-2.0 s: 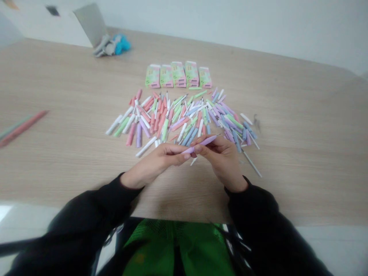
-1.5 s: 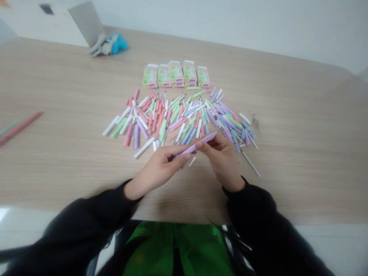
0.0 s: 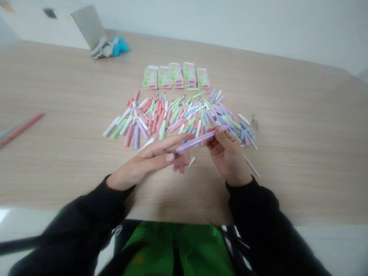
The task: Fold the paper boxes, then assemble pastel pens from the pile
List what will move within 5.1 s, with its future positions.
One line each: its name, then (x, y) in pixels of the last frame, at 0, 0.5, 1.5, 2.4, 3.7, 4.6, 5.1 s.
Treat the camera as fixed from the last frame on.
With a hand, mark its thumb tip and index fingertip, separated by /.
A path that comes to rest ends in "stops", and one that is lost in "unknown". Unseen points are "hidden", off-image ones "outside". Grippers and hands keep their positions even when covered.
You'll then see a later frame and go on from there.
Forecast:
purple pen: (197, 141) (197, 151) (201, 154) (195, 145) (190, 149) stops
left hand: (180, 156)/(198, 139) (186, 177)/(204, 156) (198, 191)/(213, 171) (178, 132)/(194, 138) (177, 149)/(179, 151) (176, 149)/(175, 159) (174, 151)/(169, 162)
right hand: (214, 128)/(211, 131) (209, 130)/(204, 132) (204, 135)/(199, 136) (192, 149)/(187, 152) (194, 152)/(185, 148) stops

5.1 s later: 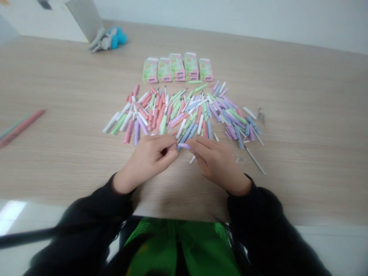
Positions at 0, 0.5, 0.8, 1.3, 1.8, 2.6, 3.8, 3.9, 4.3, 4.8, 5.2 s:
purple pen: (189, 146) (188, 147) (188, 148) (195, 145) (193, 147) (192, 148) (229, 147) (240, 154) (233, 160) (196, 153) hidden
left hand: (174, 147)/(169, 159) (174, 145)/(168, 158) (173, 145)/(167, 159) (160, 135)/(168, 142) (181, 144)/(182, 144) (176, 142)/(176, 150) (178, 136)/(180, 140) (180, 140)/(182, 143) (182, 145)/(184, 150) (177, 165)/(179, 168) (25, 139)/(42, 142)
right hand: (195, 150)/(183, 145) (192, 151)/(182, 146) (191, 152)/(180, 147) (196, 147)/(188, 144) (194, 150)/(185, 147) (192, 153)/(183, 151) (220, 144)/(228, 153) (230, 144)/(234, 162) (223, 148)/(227, 171) (189, 142)/(183, 162) (153, 162)/(154, 145)

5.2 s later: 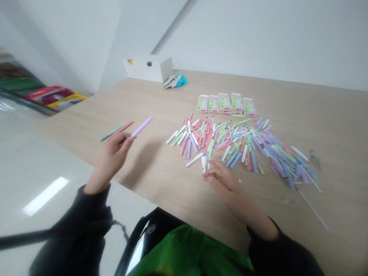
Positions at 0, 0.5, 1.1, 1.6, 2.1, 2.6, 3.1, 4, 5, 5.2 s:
purple pen: (138, 130) (124, 130) (126, 126) (142, 130) stops
pink pen barrel: (183, 146) (183, 146) (183, 146) (183, 146) (183, 146) (183, 141) (237, 157) (262, 190) (262, 194) (262, 194)
white pen refill: (312, 209) (312, 209) (312, 209) (312, 209) (312, 209) (312, 209) (312, 209) (312, 209) (312, 209) (309, 201)
left hand: (134, 139)/(136, 142) (123, 135)/(122, 135) (130, 129)/(127, 123) (143, 127)/(142, 126) (183, 141)/(178, 147) (186, 144)/(177, 150) (230, 163)/(226, 166) (220, 168)/(224, 164) (211, 166)/(219, 168) (214, 169)/(220, 171)
right hand: (207, 176)/(207, 163) (208, 191)/(202, 193) (207, 195)/(201, 198) (224, 194)/(219, 197) (225, 200)/(220, 203) (228, 202)/(222, 204) (247, 164)/(245, 148) (269, 198)/(267, 195) (319, 191)/(310, 185) (313, 206)/(306, 200)

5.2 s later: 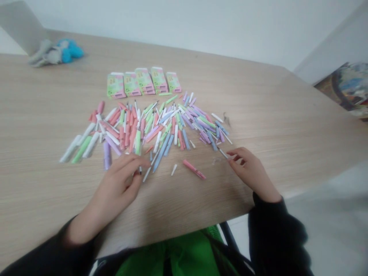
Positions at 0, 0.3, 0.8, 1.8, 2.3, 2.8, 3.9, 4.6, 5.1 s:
white pen refill: (227, 156) (226, 156) (233, 151) (228, 148) (230, 151) (233, 155) stops
left hand: (139, 171)/(149, 169) (139, 172)/(149, 170) (139, 170)/(148, 169) (142, 169)/(148, 171) (145, 167)/(150, 167) (167, 171)/(166, 180) (148, 164)/(150, 167) (154, 165)/(155, 171) (157, 165)/(158, 168)
right hand: (229, 159)/(226, 155) (230, 159)/(230, 160) (235, 155)/(234, 157) (220, 159)/(217, 161) (219, 152)/(215, 152) (173, 168)/(166, 170) (199, 140)/(194, 138) (184, 148)/(179, 148) (178, 145)/(174, 145)

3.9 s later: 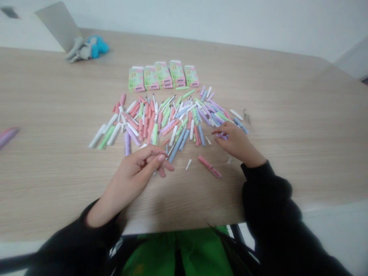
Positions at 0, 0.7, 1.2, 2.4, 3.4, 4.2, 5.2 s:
pink pen barrel: (210, 166) (210, 166) (210, 166) hidden hidden (210, 168) (198, 170)
small pink pen plunger: hidden (195, 142) (191, 141) (180, 158) (178, 162) (245, 177) hidden
left hand: (166, 156)/(167, 159) (171, 157)/(171, 163) (174, 158)/(174, 160) (178, 166)/(182, 166) (178, 167)/(176, 171) (206, 171)/(203, 171) (203, 175)/(197, 179)
right hand: (215, 137)/(210, 134) (199, 144)/(194, 143) (195, 140)/(190, 139) (184, 156)/(178, 157) (182, 163)/(179, 162) (248, 174)/(241, 176) (260, 187)/(252, 187)

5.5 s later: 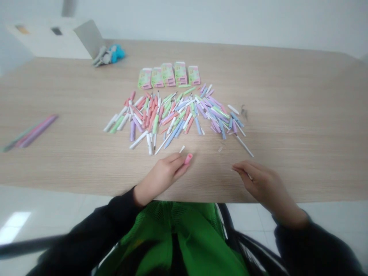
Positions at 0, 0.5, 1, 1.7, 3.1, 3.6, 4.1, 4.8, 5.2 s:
pink pen barrel: (188, 159) (183, 161) (189, 162) (172, 123) (168, 130) (167, 124) (162, 121) (105, 139) (117, 137)
small pink pen plunger: hidden (208, 157) (197, 153) hidden hidden hidden hidden hidden hidden
left hand: (190, 164)/(188, 166) (183, 168)/(184, 168) (189, 167)/(185, 170) (174, 133)/(176, 140) (176, 130)/(172, 126) (171, 122)/(168, 127) (161, 115)/(159, 123) (109, 136)/(107, 145) (122, 137)/(116, 148)
right hand: (238, 168)/(233, 170) (216, 153)/(210, 159) (193, 155)/(188, 154) (183, 124)/(169, 111) (176, 126)/(176, 126) (178, 131)/(175, 128) (178, 134)/(175, 129) (196, 124)/(195, 129) (204, 145)/(204, 153)

